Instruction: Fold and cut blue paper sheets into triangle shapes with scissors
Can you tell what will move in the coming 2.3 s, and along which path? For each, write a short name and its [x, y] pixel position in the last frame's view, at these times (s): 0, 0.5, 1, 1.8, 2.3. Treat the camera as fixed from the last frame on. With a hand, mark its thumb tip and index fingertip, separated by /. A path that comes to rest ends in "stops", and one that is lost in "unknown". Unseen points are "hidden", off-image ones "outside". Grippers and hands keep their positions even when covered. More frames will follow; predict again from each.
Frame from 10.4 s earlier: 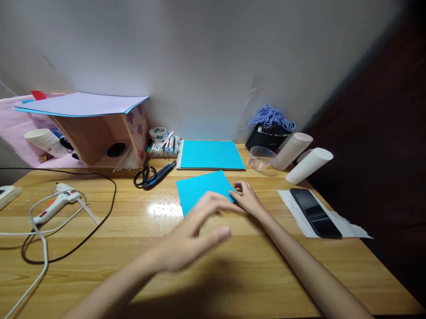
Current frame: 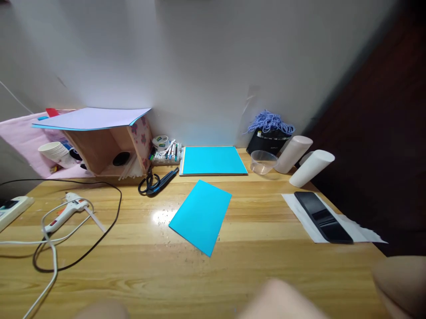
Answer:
blue paper sheet: [202, 216] [202, 216] [202, 216] [205, 204] [204, 226]

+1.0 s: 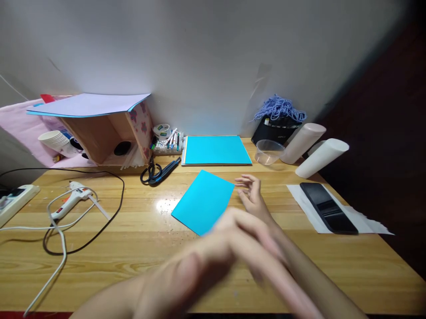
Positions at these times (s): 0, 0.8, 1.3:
blue paper sheet: [204, 201] [207, 196] [205, 218]
left hand: [208, 233]/[229, 233] [188, 188]/[192, 190] [194, 199]/[193, 208]
right hand: [239, 189]/[245, 179] [226, 195]/[227, 192] [232, 195]/[231, 183]

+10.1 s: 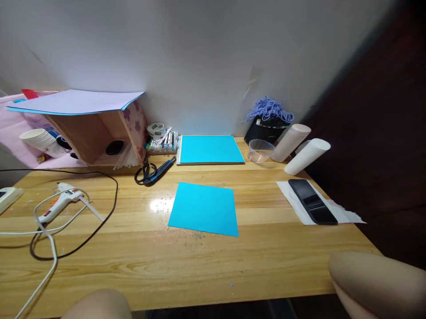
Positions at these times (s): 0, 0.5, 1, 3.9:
blue paper sheet: [204, 209] [204, 209] [207, 209] [211, 190]

